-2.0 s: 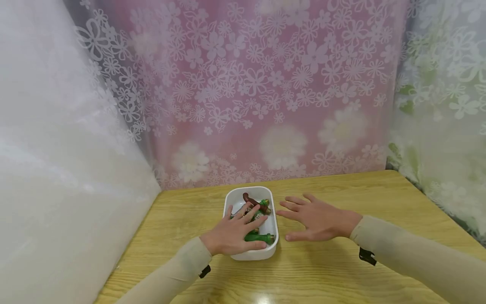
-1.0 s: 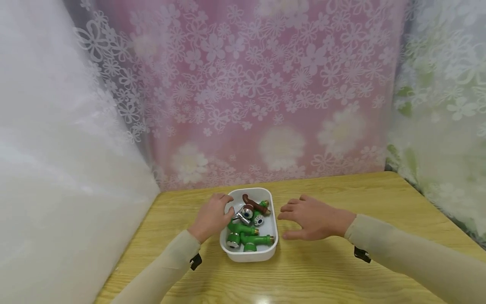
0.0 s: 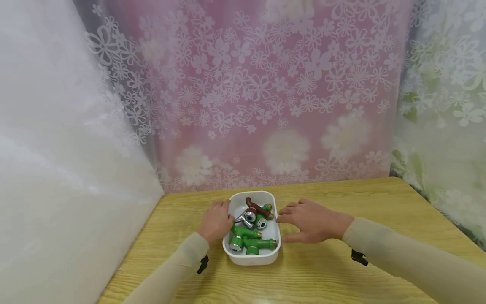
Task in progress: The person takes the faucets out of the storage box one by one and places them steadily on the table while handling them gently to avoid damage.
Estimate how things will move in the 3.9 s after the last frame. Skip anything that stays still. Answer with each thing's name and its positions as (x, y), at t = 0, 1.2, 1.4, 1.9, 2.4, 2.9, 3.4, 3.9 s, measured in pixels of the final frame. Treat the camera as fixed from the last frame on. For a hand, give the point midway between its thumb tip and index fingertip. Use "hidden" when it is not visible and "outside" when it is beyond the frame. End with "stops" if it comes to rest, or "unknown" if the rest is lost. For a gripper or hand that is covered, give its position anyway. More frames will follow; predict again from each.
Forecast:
right hand: (284, 229) (256, 212) (253, 213) (251, 214) (253, 218) (252, 217) (251, 211) (254, 209)

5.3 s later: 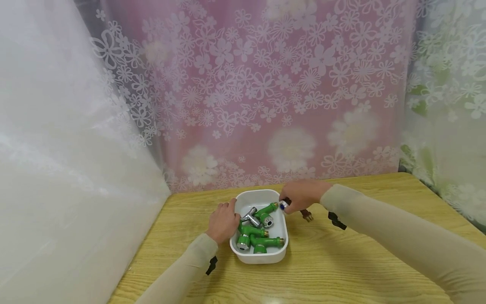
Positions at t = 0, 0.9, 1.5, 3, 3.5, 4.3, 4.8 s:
brown faucet: (296, 208) (304, 215) (304, 219) (299, 220) (300, 220) (293, 217) (293, 217)
right hand: (290, 210) (296, 217) (296, 219) (293, 217) (292, 210) (274, 209) (265, 217)

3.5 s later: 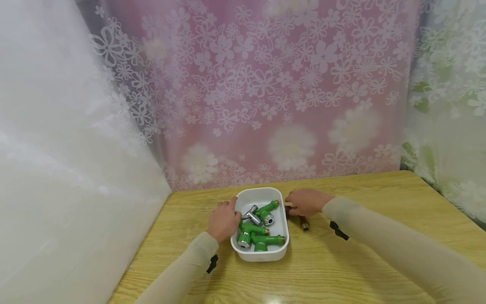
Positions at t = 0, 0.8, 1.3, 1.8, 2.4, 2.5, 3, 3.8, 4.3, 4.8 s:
silver chrome faucet: (252, 215) (252, 215) (252, 215) (252, 215) (252, 216) (252, 216) (253, 217) (255, 216) (260, 208) (273, 204)
right hand: (293, 208) (274, 207) (266, 214) (268, 215) (254, 217) (254, 218) (254, 217) (256, 211) (264, 204) (276, 201)

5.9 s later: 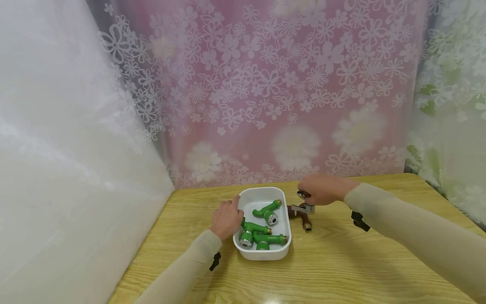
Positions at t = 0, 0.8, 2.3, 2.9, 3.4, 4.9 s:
silver chrome faucet: (306, 204) (326, 211) (334, 216) (335, 216) (335, 217) (319, 215)
right hand: (311, 200) (332, 205) (332, 207) (338, 212) (340, 220) (327, 218)

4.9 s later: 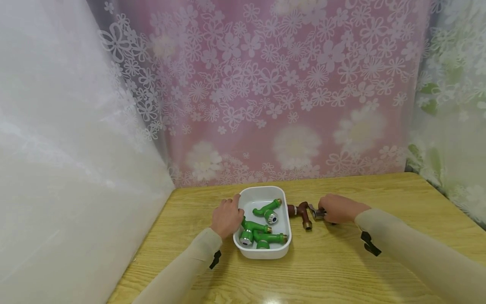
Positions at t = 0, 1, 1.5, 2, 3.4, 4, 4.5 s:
right hand: (327, 217) (326, 214) (315, 208) (296, 204) (266, 214) (269, 218) (271, 219)

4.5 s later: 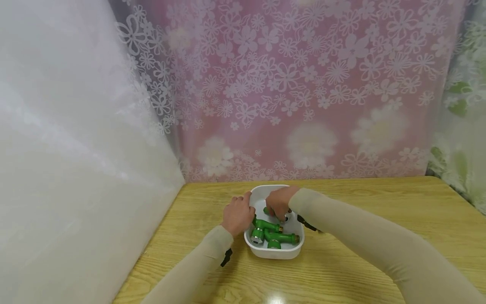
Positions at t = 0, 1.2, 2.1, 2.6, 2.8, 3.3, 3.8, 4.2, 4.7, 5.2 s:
green faucet: (276, 211) (273, 204) (308, 194) (330, 195) (337, 196) (350, 200) (363, 206) stops
right hand: (283, 219) (279, 212) (313, 202) (332, 203) (339, 204) (351, 207) (364, 213) (361, 215) (361, 211) (365, 208)

